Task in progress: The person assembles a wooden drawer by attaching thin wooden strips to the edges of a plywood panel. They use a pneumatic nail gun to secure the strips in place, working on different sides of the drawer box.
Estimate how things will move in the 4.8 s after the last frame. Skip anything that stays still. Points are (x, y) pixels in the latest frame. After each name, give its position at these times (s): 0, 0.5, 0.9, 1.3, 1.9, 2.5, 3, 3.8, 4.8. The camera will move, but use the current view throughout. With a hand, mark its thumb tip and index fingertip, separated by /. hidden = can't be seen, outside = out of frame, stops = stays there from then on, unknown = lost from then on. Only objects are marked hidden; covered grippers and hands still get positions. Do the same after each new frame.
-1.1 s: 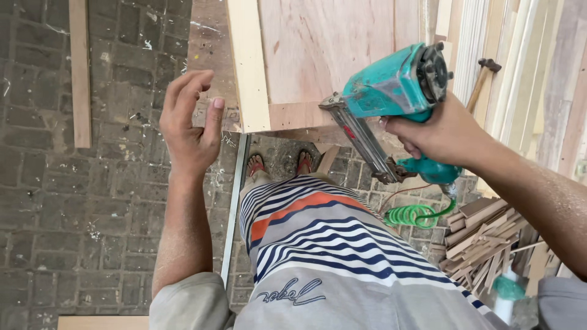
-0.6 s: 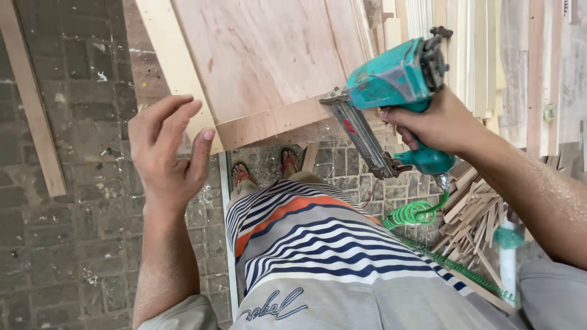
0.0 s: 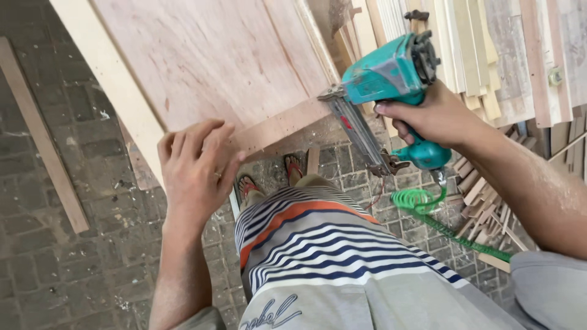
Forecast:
teal pneumatic nail gun: (390, 96) (462, 46) (461, 57) (460, 66) stops
plywood drawer box: (206, 69) (205, 37) (197, 24) (184, 21) (207, 31) (202, 39) (184, 37) (196, 47) (211, 52)
pale wooden strip: (365, 35) (365, 35) (365, 35) (365, 35) (365, 35) (365, 35) (369, 41) (374, 50) outside
left hand: (243, 155)/(230, 134) (199, 132)/(133, 118) (175, 110)/(137, 121) (159, 103)/(132, 122) (133, 95)/(105, 99) outside/(17, 0) (55, 139)/(41, 161) (68, 115)/(34, 114) (72, 177)/(31, 178)
right hand: (383, 117)/(393, 122) (471, 76)/(480, 55) (452, 70)/(468, 48) (334, 20)/(321, 2) (304, 108)/(309, 80) (249, 191)/(223, 158) (386, 9)/(382, 1) (372, 88)/(384, 84) (387, 11)/(404, 7)

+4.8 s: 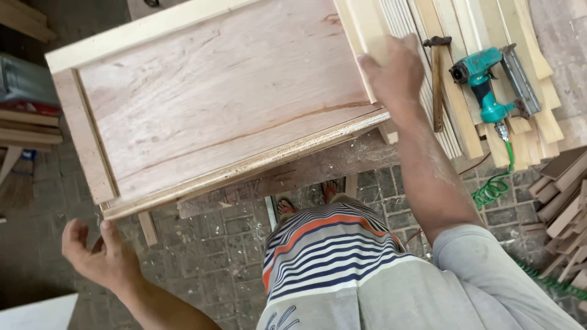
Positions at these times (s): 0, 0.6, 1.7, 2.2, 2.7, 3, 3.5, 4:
pale wooden strip: (360, 46) (377, 26) (387, 9) (392, 5) (398, 7) (398, 11) (406, 17) (387, 18)
thin light wooden strip: (376, 32) (394, 80) (397, 89) stops
left hand: (103, 225)/(78, 227) (300, 83)/(303, 51) (354, 66)/(367, 36) (354, 64)/(369, 35) (364, 54)/(365, 33) (362, 56)/(365, 33) (374, 45)/(377, 31) (369, 43)/(369, 31)
right hand: (364, 60)/(385, 52) (397, 96)/(415, 86) (372, 97)/(381, 78) (375, 91)/(384, 74) (386, 89)/(385, 77) (388, 86)/(384, 79) (394, 88)/(390, 80) (472, 100)/(495, 87)

